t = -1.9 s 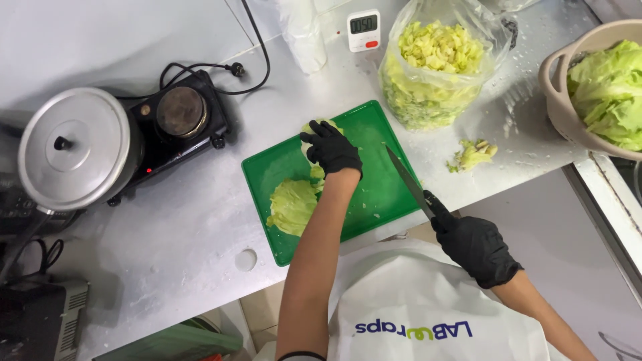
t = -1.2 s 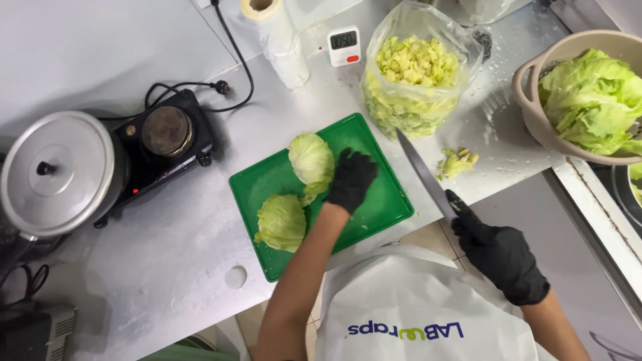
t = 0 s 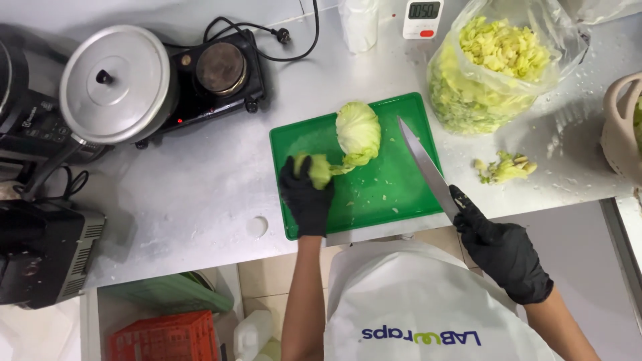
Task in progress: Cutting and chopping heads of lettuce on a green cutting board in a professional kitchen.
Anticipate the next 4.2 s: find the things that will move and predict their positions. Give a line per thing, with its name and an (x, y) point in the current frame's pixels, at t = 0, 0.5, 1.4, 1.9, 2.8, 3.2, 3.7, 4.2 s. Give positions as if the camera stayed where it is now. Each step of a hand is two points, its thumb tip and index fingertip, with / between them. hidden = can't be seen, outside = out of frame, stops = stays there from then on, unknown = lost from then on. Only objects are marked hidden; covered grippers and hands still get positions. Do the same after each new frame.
kitchen knife: (434, 180) (411, 206) (399, 194) (391, 190) (398, 197) (392, 210) (392, 208) (373, 203)
leafy green lettuce half: (312, 172) (342, 182) (345, 175) (347, 172) (330, 177) (337, 169) stops
left hand: (330, 182)/(310, 156) (331, 169)/(327, 162) (355, 177)/(335, 156) (358, 178)/(339, 157) (337, 175)/(319, 158) (347, 171)/(320, 156) (349, 171)/(323, 158) (344, 169)/(319, 159)
right hand: (462, 228)/(457, 192) (458, 240)/(436, 214) (460, 207)/(414, 188) (436, 205)/(396, 184) (451, 214)/(412, 192) (434, 238)/(410, 208) (403, 220)/(392, 200) (403, 238)/(388, 205)

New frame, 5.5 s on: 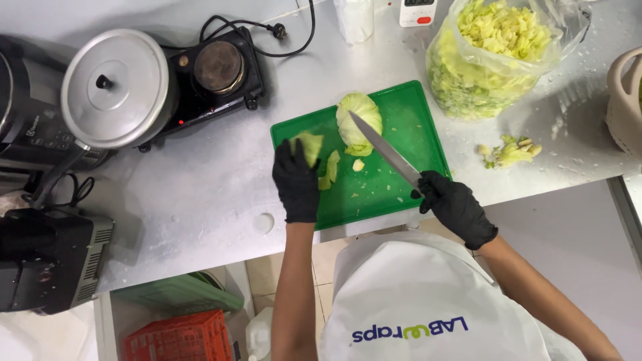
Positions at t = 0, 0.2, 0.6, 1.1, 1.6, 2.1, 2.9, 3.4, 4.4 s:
kitchen knife: (397, 162) (411, 160) (444, 159) (533, 165) (501, 179) (435, 158) (441, 154) (439, 160) (407, 160)
pale lettuce half: (358, 122) (358, 122) (358, 122) (358, 122) (358, 122) (358, 122) (367, 124) (385, 169) (382, 172)
leafy green lettuce half: (305, 151) (314, 163) (320, 175) (320, 175) (320, 175) (319, 167) (305, 178) stops
left hand: (314, 160)/(291, 142) (325, 172)/(323, 149) (362, 172)/(361, 156) (474, 159)/(469, 156) (451, 171)/(464, 156) (340, 179)/(304, 152) (389, 151)/(365, 101) (392, 200)/(400, 152) (388, 195)/(384, 166)
right hand: (425, 190)/(420, 176) (437, 189)/(434, 174) (469, 191)/(463, 179) (549, 206)/(539, 196) (518, 223)/(520, 200) (462, 192)/(457, 178) (466, 184)/(463, 173) (464, 196)/(461, 181) (437, 172)/(440, 167)

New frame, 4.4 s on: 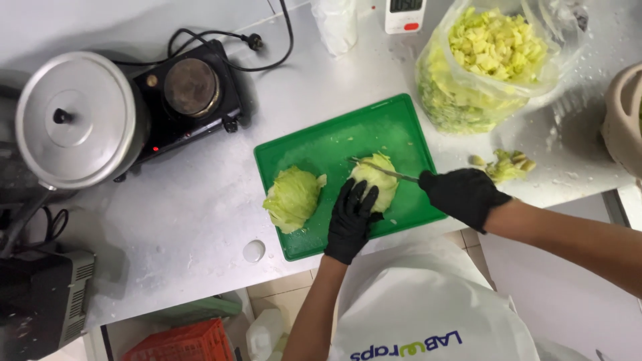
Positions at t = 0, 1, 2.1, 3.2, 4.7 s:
kitchen knife: (399, 175) (385, 179) (385, 183) (381, 188) (375, 192)
left hand: (381, 215)/(376, 188) (380, 215)/(374, 189) (377, 214)/(371, 190) (378, 211)/(367, 192) (379, 210)/(358, 196)
right hand: (431, 189)/(435, 183) (419, 197)/(421, 187) (413, 205)/(410, 194) (412, 210)/(411, 196) (403, 212)/(406, 208)

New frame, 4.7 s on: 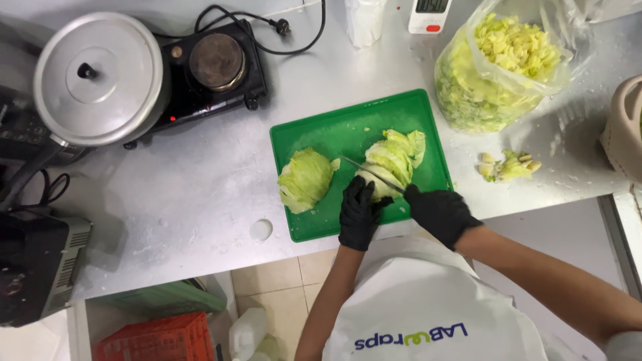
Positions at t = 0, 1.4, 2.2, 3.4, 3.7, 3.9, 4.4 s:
kitchen knife: (386, 183) (395, 199) (384, 193) (389, 203) (376, 195) stops
left hand: (390, 199)/(372, 183) (379, 205)/(366, 188) (380, 207)/(367, 190) stops
right hand: (414, 202)/(416, 199) (431, 225)/(436, 228) (411, 222)/(411, 214) (420, 228)/(422, 225) (418, 216)/(416, 202) (405, 218)/(406, 218) (408, 224)/(405, 213)

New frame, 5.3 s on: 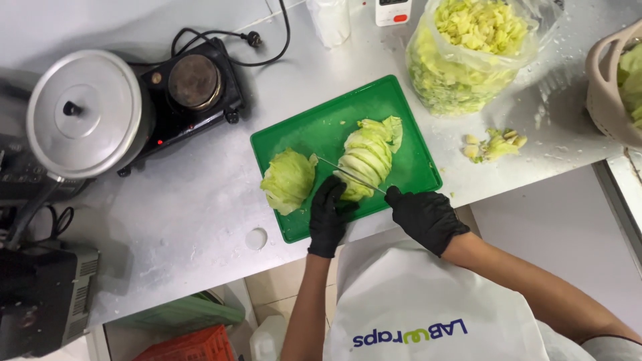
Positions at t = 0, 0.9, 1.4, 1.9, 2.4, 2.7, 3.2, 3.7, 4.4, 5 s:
kitchen knife: (365, 183) (385, 101) (369, 101) (379, 105) (388, 109) (389, 110) (389, 116) (396, 142) (368, 146) (390, 152)
pale lettuce half: (365, 160) (374, 158) (377, 161) (379, 170) (378, 171) (376, 172) (364, 164) (355, 154) stops
left hand: (355, 206)/(343, 185) (360, 195)/(378, 146) (359, 200)/(381, 150) (365, 196)/(383, 147) (361, 202)/(382, 142) (361, 198)/(381, 142) (367, 193)/(353, 139) (375, 179)/(332, 140) (373, 178)/(344, 144) (373, 176)/(343, 144)
right hand: (401, 201)/(401, 197) (397, 130)/(402, 120) (386, 127)/(390, 117) (388, 130)/(388, 121) (397, 135)/(403, 125) (398, 138)/(403, 128) (407, 146)/(407, 133) (423, 170)/(420, 162) (394, 175)/(376, 144) (433, 194)/(407, 161)

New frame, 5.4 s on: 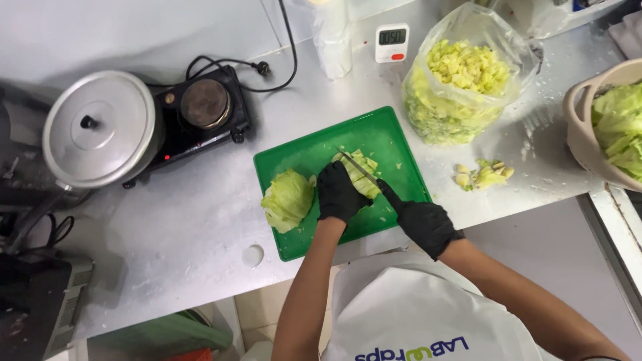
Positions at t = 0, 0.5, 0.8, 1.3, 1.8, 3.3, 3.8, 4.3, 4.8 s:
kitchen knife: (371, 178) (360, 171) (361, 172) (364, 175) (395, 187) (367, 185) (370, 188) (379, 197) (377, 193)
right hand: (406, 214)/(383, 183) (391, 212)/(374, 176) (390, 213)/(373, 180) (392, 216)/(377, 184) (421, 215)/(419, 193) (388, 213)/(389, 204) (389, 220)/(393, 212) (401, 224)/(402, 215) (400, 217)/(402, 217)

